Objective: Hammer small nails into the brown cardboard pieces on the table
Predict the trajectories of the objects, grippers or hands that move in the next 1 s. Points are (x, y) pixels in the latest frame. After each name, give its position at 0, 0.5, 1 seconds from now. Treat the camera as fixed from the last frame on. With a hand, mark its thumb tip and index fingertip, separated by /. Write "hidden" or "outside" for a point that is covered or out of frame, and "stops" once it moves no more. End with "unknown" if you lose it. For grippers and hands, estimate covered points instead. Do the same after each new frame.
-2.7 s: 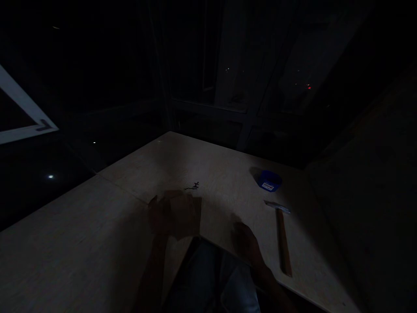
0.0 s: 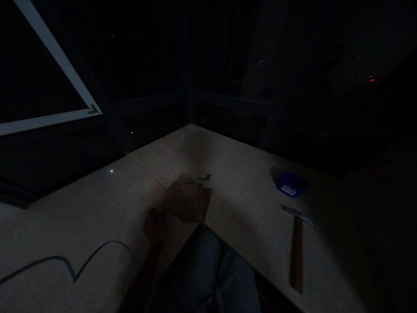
wooden-handled hammer: (298, 243) (296, 238) (281, 228)

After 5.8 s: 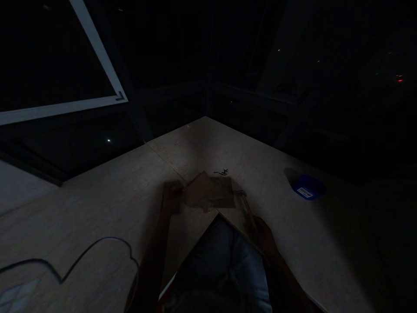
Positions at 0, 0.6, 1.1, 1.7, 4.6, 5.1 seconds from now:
wooden-handled hammer: (248, 216) (248, 213) (240, 209) (234, 217) hidden (257, 205)
stack of brown cardboard pieces: (210, 192) (210, 192) (210, 192) (210, 192) hidden (237, 200)
brown cardboard piece: hidden (213, 203) (212, 212) (217, 220) hidden hidden
right hand: (246, 223)/(247, 217) (242, 215)/(243, 211) (231, 211)/(234, 207) (226, 211)/(226, 208) unknown

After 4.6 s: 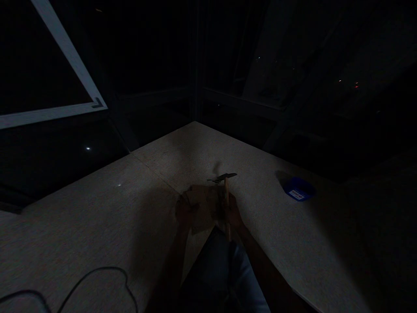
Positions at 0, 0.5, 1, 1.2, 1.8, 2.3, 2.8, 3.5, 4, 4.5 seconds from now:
wooden-handled hammer: hidden (255, 214) (299, 238) (307, 242) (306, 236) (291, 232) (311, 239) (327, 268) (319, 261) (329, 265)
stack of brown cardboard pieces: hidden (233, 212) (272, 221) (276, 223) (274, 225) (270, 224) (267, 224) stops
bunch of small dark nails: (218, 178) (218, 178) (218, 178) (218, 178) (218, 178) (218, 178) (218, 178) (213, 185) (210, 190) (211, 189)

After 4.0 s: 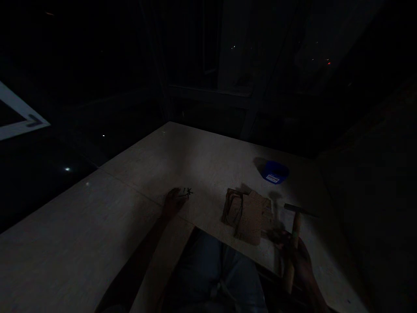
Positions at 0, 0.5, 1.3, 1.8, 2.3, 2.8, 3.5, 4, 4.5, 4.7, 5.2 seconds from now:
wooden-handled hammer: (294, 242) (298, 246) (269, 229) (275, 233) (276, 238) (270, 238) (274, 237) (282, 241) (278, 243) (275, 241) (278, 240)
small dark nail: hidden (180, 192) (254, 202) (254, 202) (256, 200) (259, 205) (258, 202) (258, 199) hidden hidden hidden
left hand: (184, 198)/(182, 191) (178, 195)/(180, 196) (251, 201)/(254, 200) (253, 201)/(257, 200) (255, 202)/(260, 201) (254, 206)/(261, 205) (257, 203)/(259, 199) (257, 199)/(255, 196) (253, 194)/(251, 191) (250, 196)/(249, 193) (249, 196)/(246, 193)
right hand: (285, 239)/(285, 234) (295, 252)/(292, 256) (268, 237)/(265, 236) (273, 238)/(267, 237) (274, 241)/(267, 238) (268, 241)/(262, 236) (273, 240)/(265, 234) (277, 240)/(272, 240) (262, 238)/(268, 236) (259, 236)/(267, 236) (266, 234)/(270, 235)

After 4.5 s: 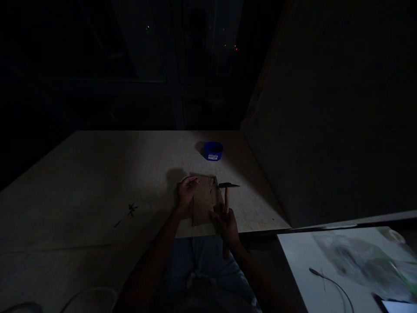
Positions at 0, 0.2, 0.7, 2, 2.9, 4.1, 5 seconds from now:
wooden-handled hammer: (227, 211) (225, 211) (226, 209) hidden (216, 192) (217, 192) (219, 196)
left hand: (197, 181)/(196, 179) (196, 183)/(195, 181) (193, 185)/(192, 183) (196, 199)/(198, 196) (201, 190)/(203, 189) stops

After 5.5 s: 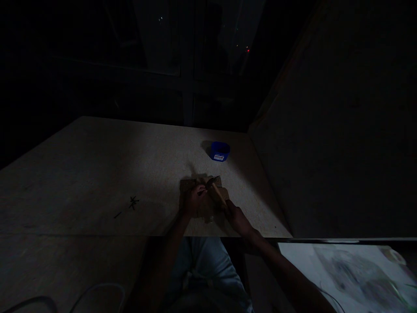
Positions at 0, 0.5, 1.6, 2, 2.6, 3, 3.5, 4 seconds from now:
wooden-handled hammer: (222, 199) hidden (229, 203) (229, 217) (234, 222) (230, 218) stops
small dark nail: (118, 215) (118, 215) (118, 215) (131, 209) (151, 201) (199, 188) (207, 189) (207, 189)
left hand: (206, 191)/(206, 188) (205, 192)/(205, 186) (172, 191)/(169, 182) unknown

